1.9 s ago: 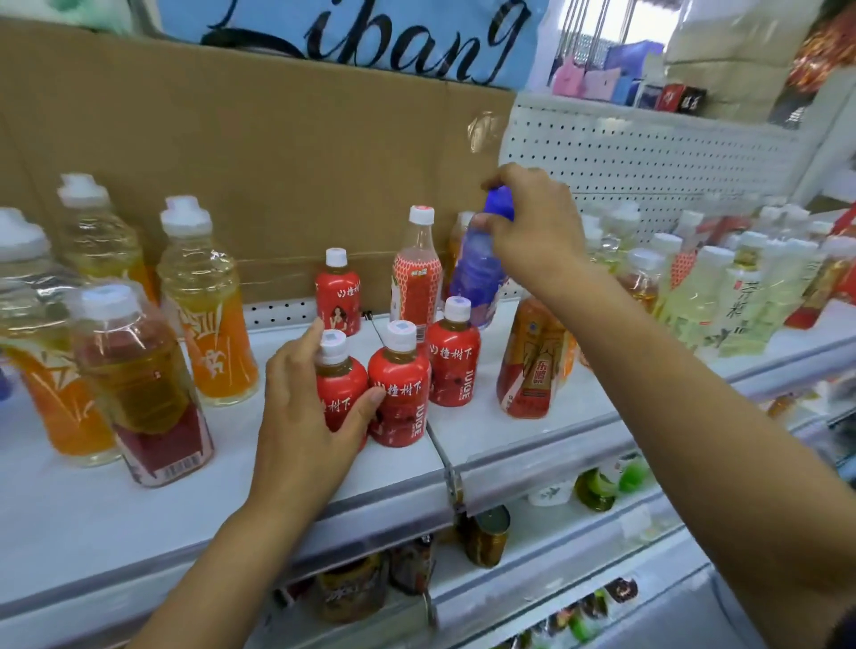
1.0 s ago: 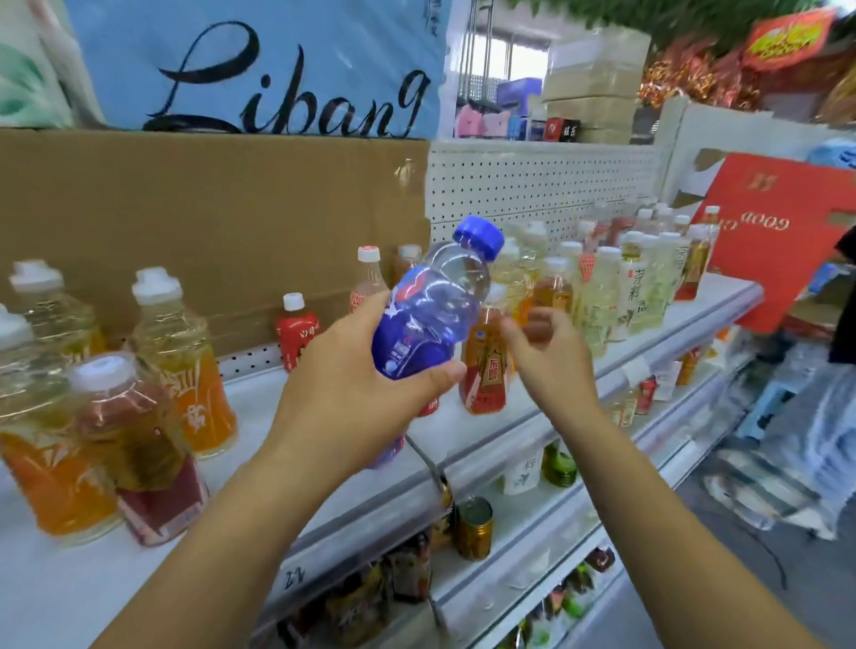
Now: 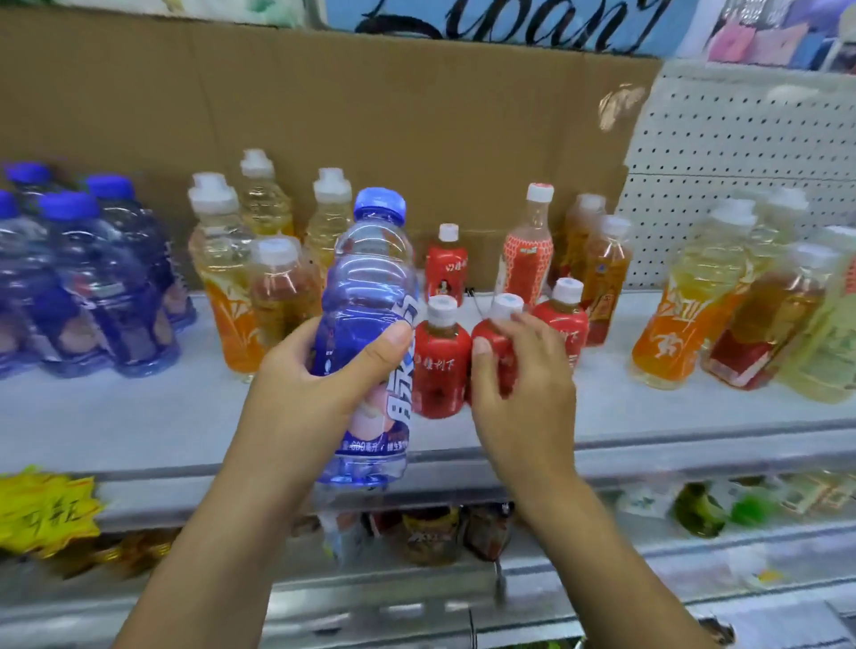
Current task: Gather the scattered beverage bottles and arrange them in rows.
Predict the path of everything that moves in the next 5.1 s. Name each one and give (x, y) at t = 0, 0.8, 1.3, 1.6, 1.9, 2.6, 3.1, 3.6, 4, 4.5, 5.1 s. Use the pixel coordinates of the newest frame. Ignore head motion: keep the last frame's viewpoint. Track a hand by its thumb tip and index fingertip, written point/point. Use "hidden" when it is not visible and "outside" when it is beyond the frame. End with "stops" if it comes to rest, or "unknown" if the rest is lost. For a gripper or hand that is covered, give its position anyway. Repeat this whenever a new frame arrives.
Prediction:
blue drink bottle: (366, 341) outside (18, 310) stops
orange sports drink bottle: (230, 278) (230, 278) (230, 278) (230, 278) (230, 278) (236, 290) (242, 266) (215, 242) stops
orange sports drink bottle: (329, 227) (329, 227) (329, 227) (329, 227) (329, 227) (335, 266) (338, 261) (337, 239) stops
orange sports drink bottle: hidden outside outside outside outside outside outside outside outside outside (12, 336)
left hand: (409, 332)/(392, 325) (35, 356)/outside (70, 354)/outside (76, 358)/outside (78, 366)/(14, 342) (224, 192)/(223, 195) (232, 179)/(230, 181) (25, 215)/(30, 203) outside outside (36, 456)/(45, 399)
right hand: (486, 340)/(494, 323) (155, 461)/(202, 435) (194, 316)/(208, 300) (161, 217)/(234, 208) (189, 231)/(231, 238) (312, 191)/(341, 181) (324, 202)/(341, 178) (100, 248)/(117, 229) outside outside (201, 452)/(249, 436)

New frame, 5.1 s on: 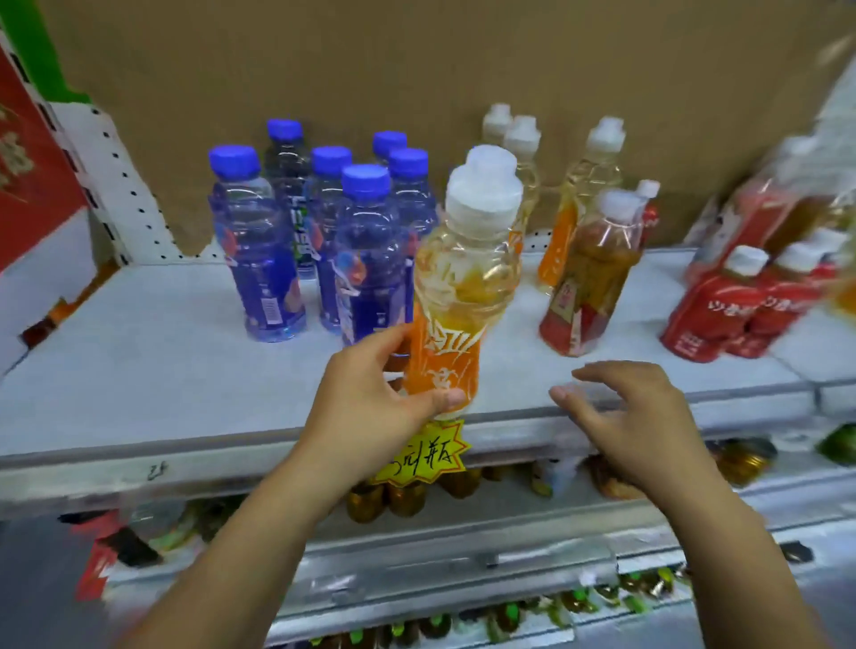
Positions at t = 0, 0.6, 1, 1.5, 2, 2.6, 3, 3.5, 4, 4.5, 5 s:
orange sports drink bottle: (457, 288) (507, 242) (518, 175) stops
orange sports drink bottle: outside outside outside outside outside outside outside outside outside outside (540, 288)
orange sports drink bottle: hidden hidden hidden outside outside outside outside outside outside (799, 292) (594, 276)
left hand: (460, 398)/(436, 349) (510, 314)/(483, 293) (643, 402)/(587, 356) outside/(848, 384) outside outside outside outside outside outside (542, 155)/(506, 171)
right hand: (554, 394)/(569, 381) (595, 400)/(604, 396) (730, 408)/(745, 379) outside outside outside outside outside outside outside (602, 173)/(596, 147)

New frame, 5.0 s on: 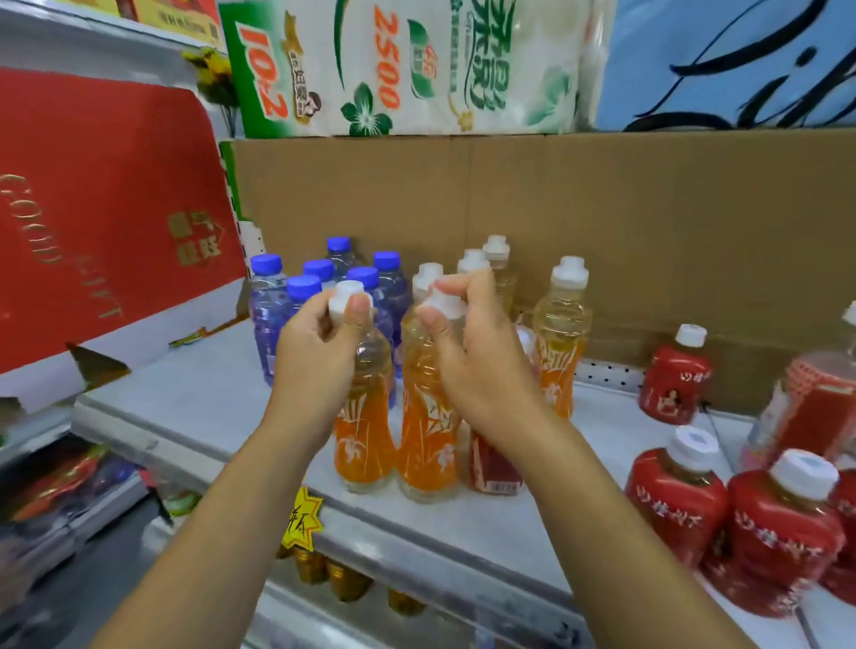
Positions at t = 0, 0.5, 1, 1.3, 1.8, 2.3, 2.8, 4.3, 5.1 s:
amber energy drink bottle: (498, 435) (503, 404) (537, 471) (666, 643) outside outside outside stops
orange sports drink bottle: (361, 395) (366, 368) (364, 367) (359, 373) hidden hidden hidden hidden hidden
small red juice bottle: (673, 498) (673, 498) (673, 498) (673, 498) (671, 487) (662, 480) (672, 469) (657, 413) (657, 413)
small red juice bottle: (773, 535) (773, 535) (773, 535) (773, 535) (769, 528) (756, 523) (763, 520) (726, 441) (726, 441)
pink patterned soda bottle: (809, 408) (809, 408) (809, 408) (809, 408) (809, 408) (809, 408) (809, 408) outside hidden
left hand: (361, 288)/(372, 295) (438, 434)/(338, 352) (428, 447)/(357, 385) (538, 534)/(538, 485) outside/(669, 462) (845, 585)/(680, 471) (820, 578)/(693, 441) outside/(851, 436) outside
right hand: (424, 309)/(432, 286) (466, 398)/(529, 323) (485, 472)/(616, 400) (607, 624)/outside outside outside outside outside unknown

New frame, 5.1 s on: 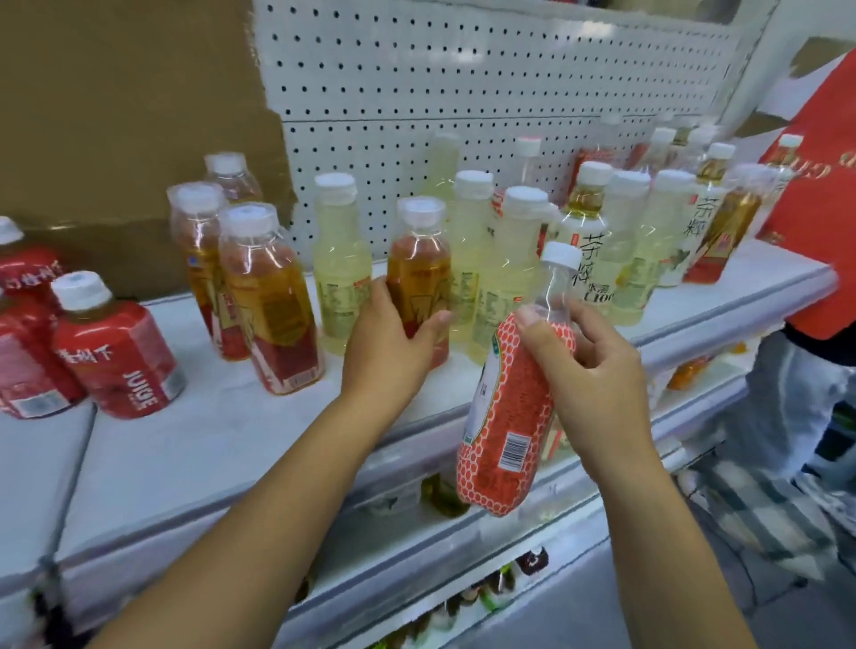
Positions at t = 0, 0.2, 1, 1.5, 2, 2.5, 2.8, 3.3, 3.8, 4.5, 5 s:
amber energy drink bottle: (420, 281) (389, 317) (172, 370) stops
pink patterned soda bottle: (515, 395) (510, 387) (407, 376) (331, 336) (373, 322) (685, 270) (757, 261) (805, 148) (679, 50) (597, 161) (600, 174)
pink patterned soda bottle: (519, 181) (519, 181) (519, 181) (519, 181) (519, 181) (519, 181) (519, 181) (530, 207) (557, 126) (586, 161) (588, 160)
pale lemon drink bottle: (342, 264) (342, 264) (342, 264) (344, 265) (404, 239) stops
left hand: (449, 309)/(409, 286) (425, 341)/(382, 307) (437, 392)/(394, 373) (362, 358)/(323, 347) (385, 343)/(354, 331) (612, 152)/(573, 190) (571, 136)/(541, 112) (566, 120)/(541, 129) (568, 43)/(545, 53) (579, 122)/(567, 121) (578, 126)/(548, 112)
right hand: (525, 312)/(534, 304) (497, 316)/(502, 294) (394, 296)/(376, 301) (331, 299)/(352, 276) (449, 270)/(418, 285) (742, 188)/(664, 223) (803, 178)/(742, 213) (810, 59)/(796, 96) (663, 7)/(672, 14) (596, 152)/(581, 148) (606, 114)/(595, 99)

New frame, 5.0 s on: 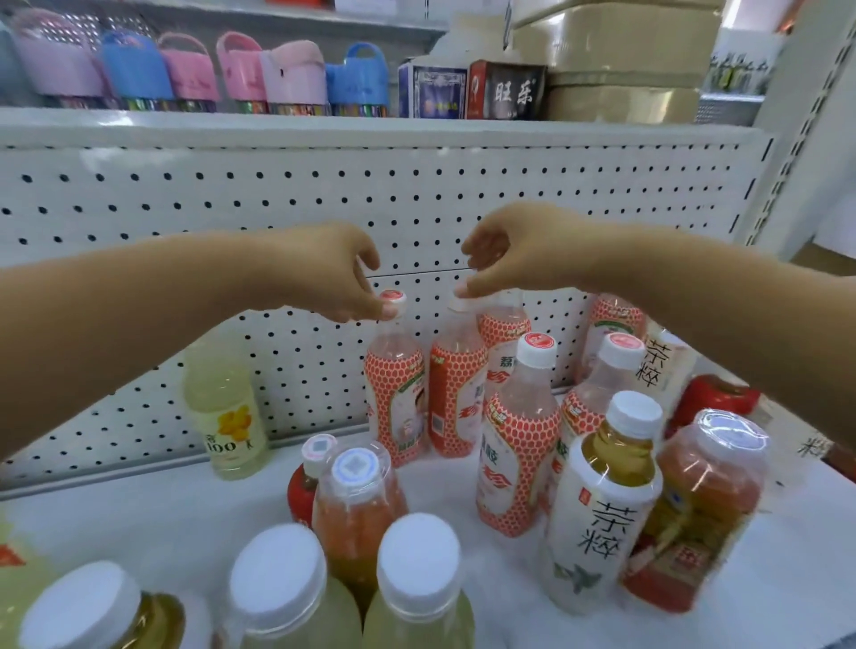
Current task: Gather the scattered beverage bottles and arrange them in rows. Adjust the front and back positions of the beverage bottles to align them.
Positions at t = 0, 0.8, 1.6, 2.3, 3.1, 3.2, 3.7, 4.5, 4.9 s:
amber energy drink bottle: (358, 522) (392, 492) (348, 343) hidden outside outside outside outside outside
small red juice bottle: (312, 482) (311, 489) (185, 346) hidden hidden hidden hidden hidden hidden
pale lemon drink bottle: outside outside outside outside outside outside outside outside (11, 527)
pale lemon drink bottle: outside outside outside outside outside outside outside outside (49, 625)
white-label tea bottle: (114, 618) (114, 618) (114, 618) (114, 618) (114, 618) (114, 618) (114, 618) (114, 618) outside
left hand: (401, 313)/(381, 278) (332, 463)/(345, 450) (156, 221)/(168, 224) unknown
right hand: (453, 294)/(464, 257) (394, 442)/(370, 427) (314, 302)/(364, 208) unknown

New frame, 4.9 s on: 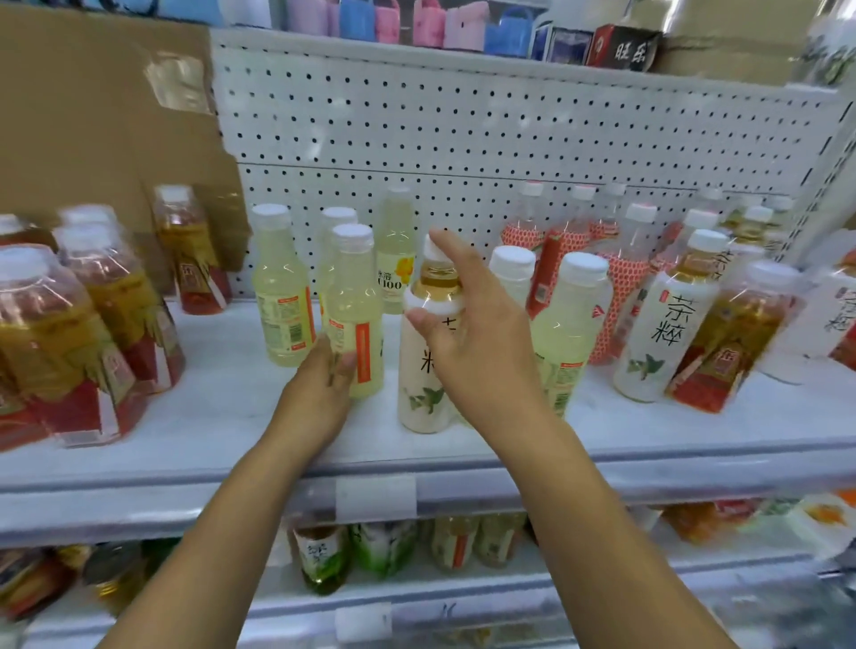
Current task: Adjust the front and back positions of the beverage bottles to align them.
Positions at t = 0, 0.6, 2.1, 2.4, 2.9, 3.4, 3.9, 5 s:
small red juice bottle: hidden hidden (759, 310) (759, 310) (759, 310) (759, 310) (759, 310) outside
pale lemon drink bottle: (353, 313) (359, 289) hidden hidden hidden hidden hidden hidden
pale lemon drink bottle: (508, 288) (497, 341) hidden hidden hidden hidden hidden hidden
white-label tea bottle: (431, 337) (395, 343) outside outside outside stops
white-label tea bottle: (669, 318) (669, 318) (669, 318) (670, 304) (666, 312) (704, 313) outside (755, 293)
white-label tea bottle: (819, 314) (819, 314) (819, 314) (819, 314) (819, 314) (798, 298) outside outside
left hand: (356, 345)/(345, 326) (431, 371)/(394, 332) (670, 330)/(658, 326) (704, 337)/(670, 299) (704, 339)/(661, 307) (756, 332)/(689, 306) outside (814, 346)/(785, 364)
right hand: (415, 311)/(432, 236) (508, 338)/(602, 291) outside/(847, 353) (852, 316)/(847, 313) (790, 319)/(789, 306) (793, 326)/(785, 313) (844, 305)/(822, 303) outside

